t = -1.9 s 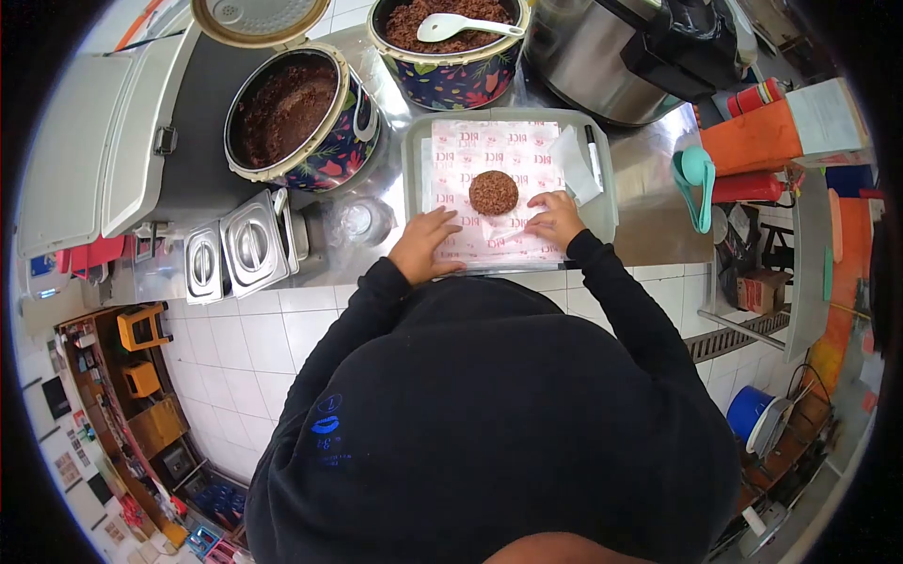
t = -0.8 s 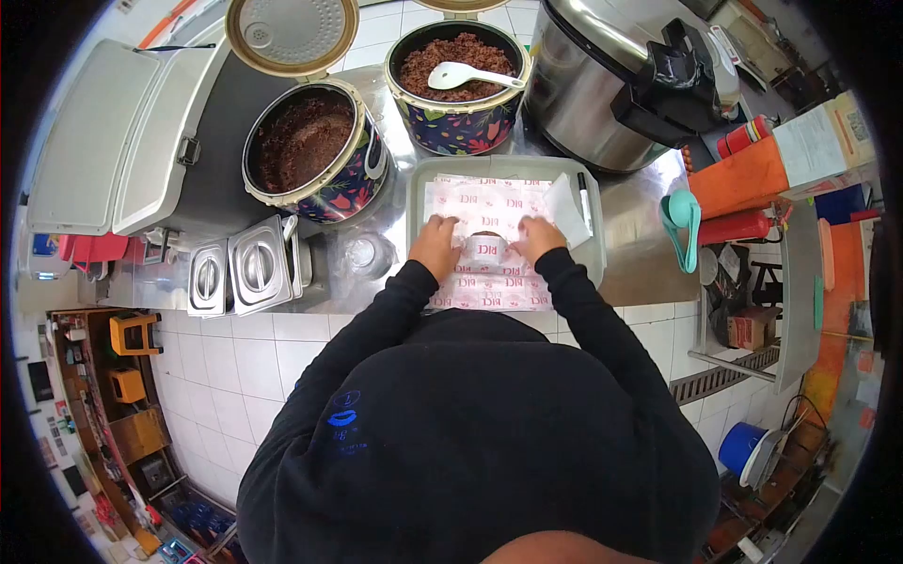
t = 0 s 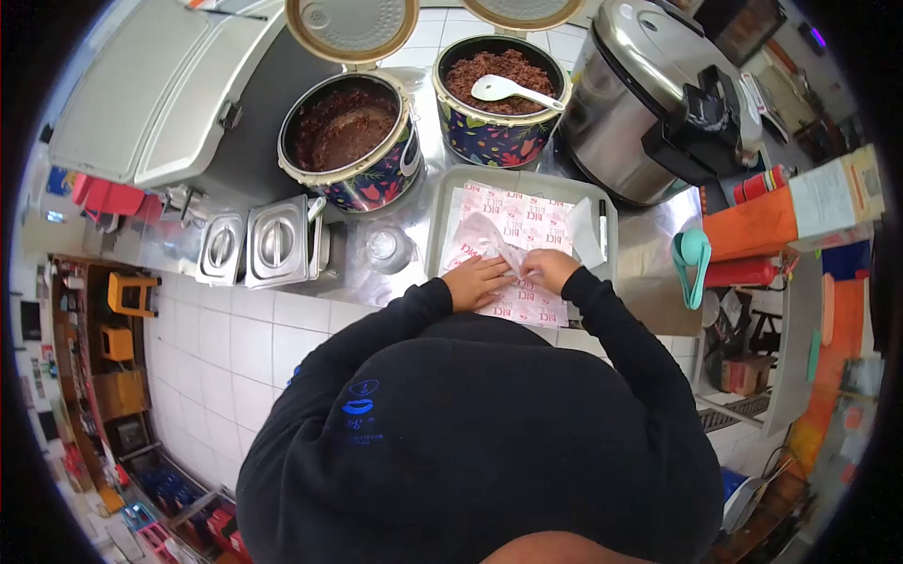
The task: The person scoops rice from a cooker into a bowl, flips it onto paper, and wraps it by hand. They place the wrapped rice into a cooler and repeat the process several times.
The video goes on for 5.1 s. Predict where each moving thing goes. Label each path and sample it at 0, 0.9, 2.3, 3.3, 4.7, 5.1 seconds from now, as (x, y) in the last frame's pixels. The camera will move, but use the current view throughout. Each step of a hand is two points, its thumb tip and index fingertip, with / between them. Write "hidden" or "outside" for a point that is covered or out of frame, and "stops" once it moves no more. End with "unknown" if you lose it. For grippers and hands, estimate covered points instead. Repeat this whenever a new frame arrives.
round red rice portion: hidden (510, 261) (435, 208) hidden hidden hidden
pink printed wrapping paper: (494, 251) (504, 264) (459, 209) (280, 59) hidden hidden
small translucent plastic bowl: (387, 248) (387, 248) (387, 248) (387, 248) (395, 252) (420, 199)
left hand: (492, 299)/(515, 278) (477, 270)/(483, 264) (454, 241)/(447, 218) (156, 167)/(159, 162) (399, 273)/(398, 231) (424, 207)/(410, 173)
right hand: (530, 280)/(528, 276) (528, 281)/(527, 274) (443, 207)/(461, 203) (258, 68)/(282, 49) (524, 90)/(528, 77) (522, 54)/(529, 54)

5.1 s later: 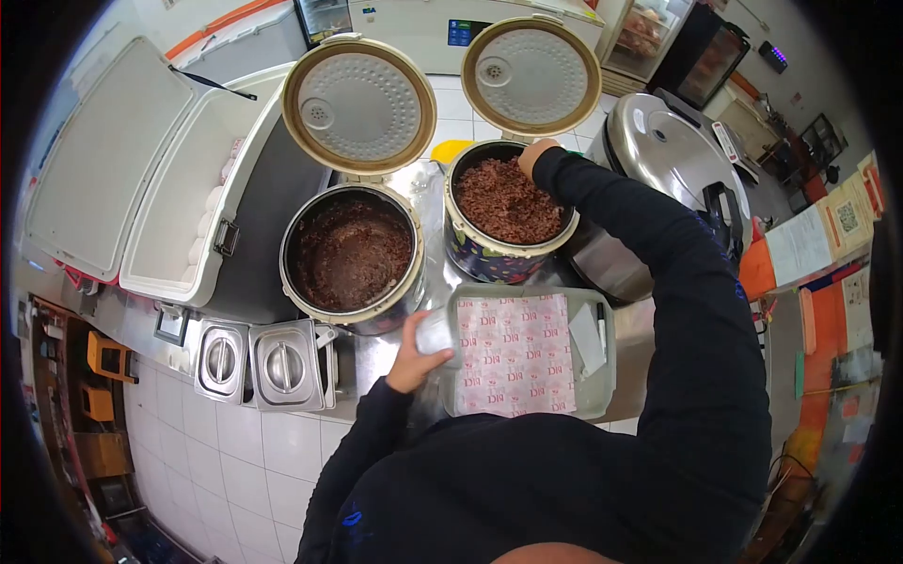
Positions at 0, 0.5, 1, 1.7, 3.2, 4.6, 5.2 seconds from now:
white rice paddle: (519, 194) (523, 188) (520, 168) (500, 181) (527, 189) (559, 204) (534, 204)
small translucent plastic bowl: (439, 336) (478, 264) stops
left hand: (450, 353)/(430, 313) (489, 271)/(462, 242) stops
right hand: (532, 166)/(536, 164) (525, 192)/(535, 188) (538, 165)/(543, 161) (505, 184)/(512, 181) (517, 181)/(531, 190) (562, 192)/(562, 187) (530, 198)/(545, 207)

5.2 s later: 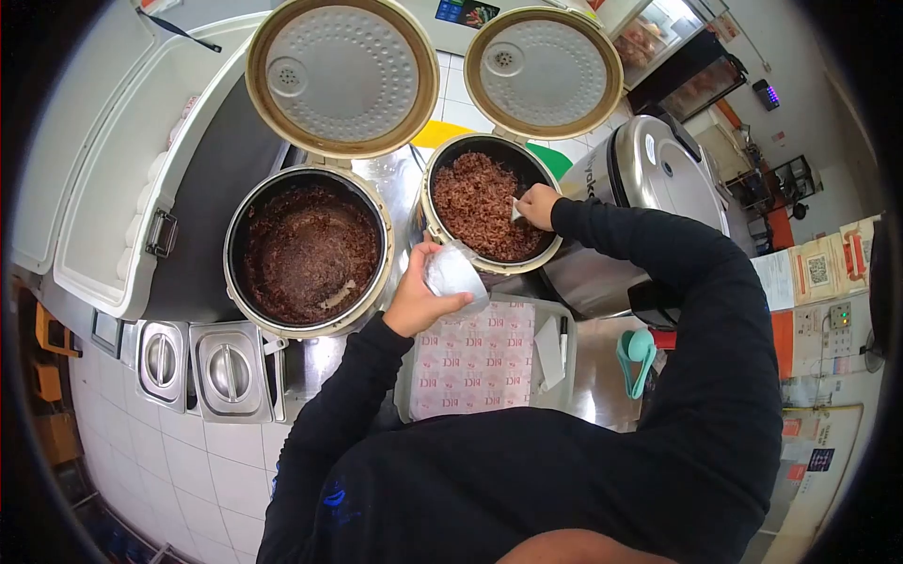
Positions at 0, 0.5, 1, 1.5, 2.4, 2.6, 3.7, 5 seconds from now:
white rice paddle: (516, 210) (514, 202) (534, 234) (494, 240) (471, 191) (475, 201) (474, 165) (506, 191)
right hand: (515, 204)/(528, 216) (522, 202)/(536, 203) (549, 234)/(560, 228) (502, 238)/(517, 230) (461, 190)/(474, 191) (469, 198)/(483, 206) (481, 167)/(489, 165) (502, 185)/(511, 184)

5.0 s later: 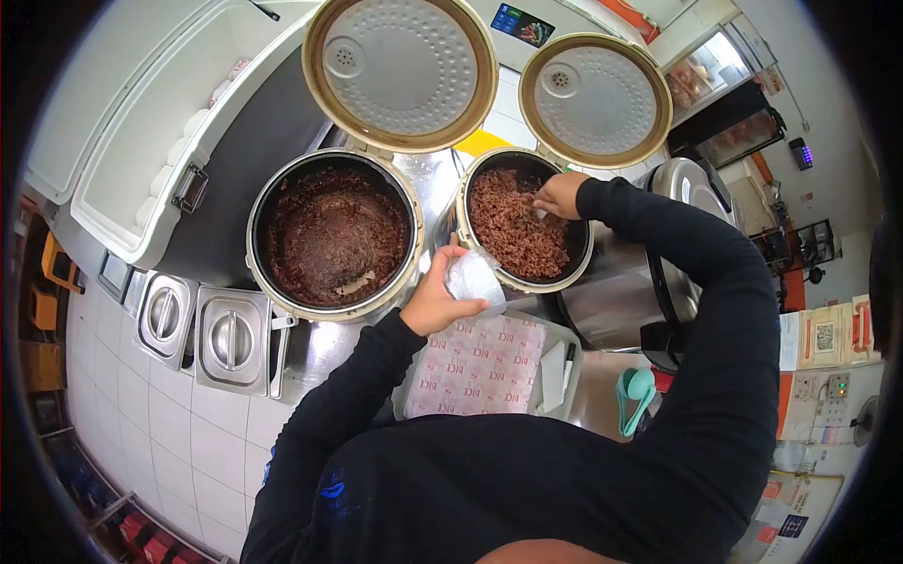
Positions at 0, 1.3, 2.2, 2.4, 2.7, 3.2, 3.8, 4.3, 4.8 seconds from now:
white rice paddle: (540, 210) (527, 206) (526, 225) (534, 227) (547, 183) (537, 199) (525, 218) (553, 202) (554, 215)
small translucent plastic bowl: (474, 282) (483, 285) (479, 281) (478, 280) (479, 287) (474, 291) (470, 314) (468, 306) (486, 277)
left hand: (485, 303)/(465, 254) (491, 306)/(473, 257) (489, 301)/(472, 252) (489, 301)/(473, 249) (488, 308)/(468, 256) (480, 312)/(465, 258) (478, 337)/(465, 283) (477, 328)/(461, 271) (492, 292)/(475, 244)
right hand: (537, 204)/(546, 204) (565, 197)/(562, 191) (526, 220)/(536, 232) (534, 216)/(545, 229) (577, 193)/(581, 191) (517, 269)/(521, 264) (546, 218)/(550, 215) (573, 201)/(575, 199) (524, 219)/(533, 223)

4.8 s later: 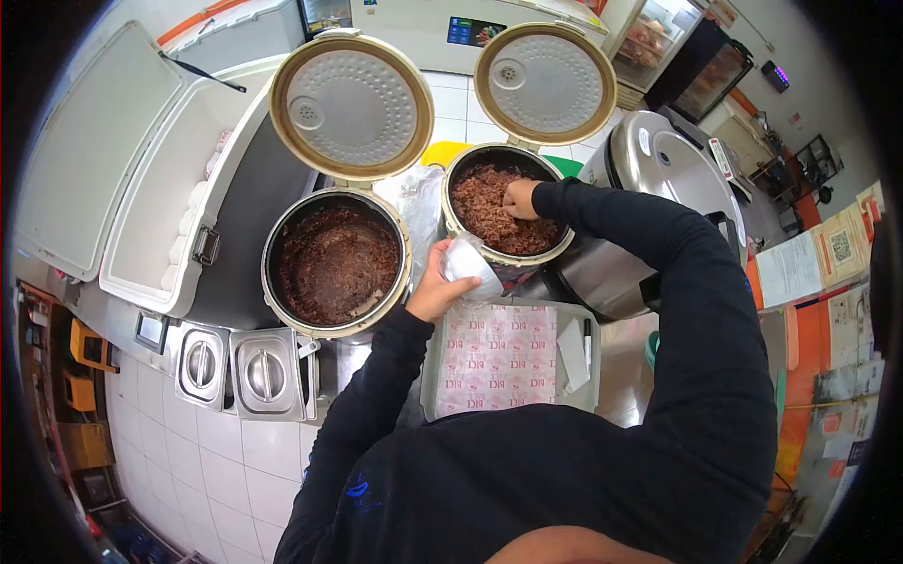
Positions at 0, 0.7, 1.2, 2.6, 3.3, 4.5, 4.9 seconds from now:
white rice paddle: (521, 199) (531, 213) (524, 197) (497, 175) (535, 179) (522, 173) (561, 167)
small translucent plastic bowl: (471, 268) (490, 212) (506, 188) (487, 179) (467, 226) (450, 343) (432, 377)
round red rice portion: hidden hidden hidden (485, 187) (467, 219) (450, 335) (433, 368)
left hand: (478, 280)/(457, 242) (501, 221)/(468, 186) (512, 169)/(480, 159) (492, 170)/(478, 148) (460, 215)/(454, 199) (436, 338)/(439, 313) (417, 373)/(429, 349)
right hand: (503, 212)/(513, 213) (521, 204)/(536, 219) (539, 209)/(541, 211) (525, 192)/(520, 211) (552, 188)/(564, 192) (547, 184)/(554, 178) (569, 205)/(584, 180)

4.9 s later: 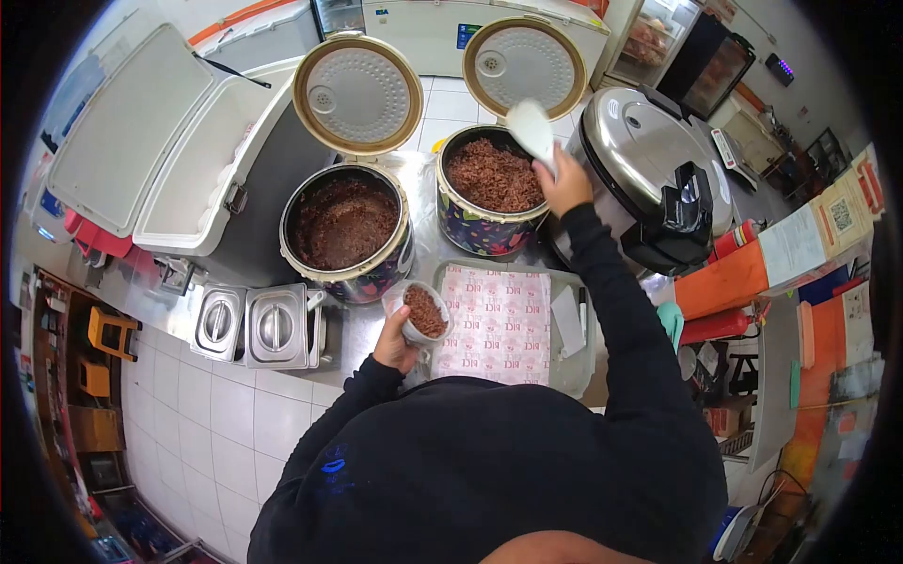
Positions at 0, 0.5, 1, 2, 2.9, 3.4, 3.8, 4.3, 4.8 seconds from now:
white rice paddle: (533, 133) (587, 16) (548, 173) (547, 184) stops
small translucent plastic bowl: (419, 312) (395, 343) (407, 346) (461, 322) (469, 317) (378, 327) stops
white hinged rice cooker lid: (525, 69) (518, 71) (497, 170) stops
round red rice portion: (423, 310) (395, 342) (406, 345) (461, 320) (494, 333) stops
left hand: (406, 307)/(420, 293) (366, 345)/(395, 321) (375, 345)/(406, 324) (438, 301)/(467, 302) (475, 338)/(469, 299) (462, 376)/(445, 326) (461, 372)/(461, 368) (471, 368)/(468, 358) (461, 341)/(458, 338)
right hand: (540, 162)/(555, 142) (577, 37)/(578, 47) (560, 192)/(573, 195) outside (522, 372)/(524, 356) (518, 370)/(519, 365) (519, 366)/(520, 363) (523, 374)/(525, 364) (526, 337)/(529, 337)

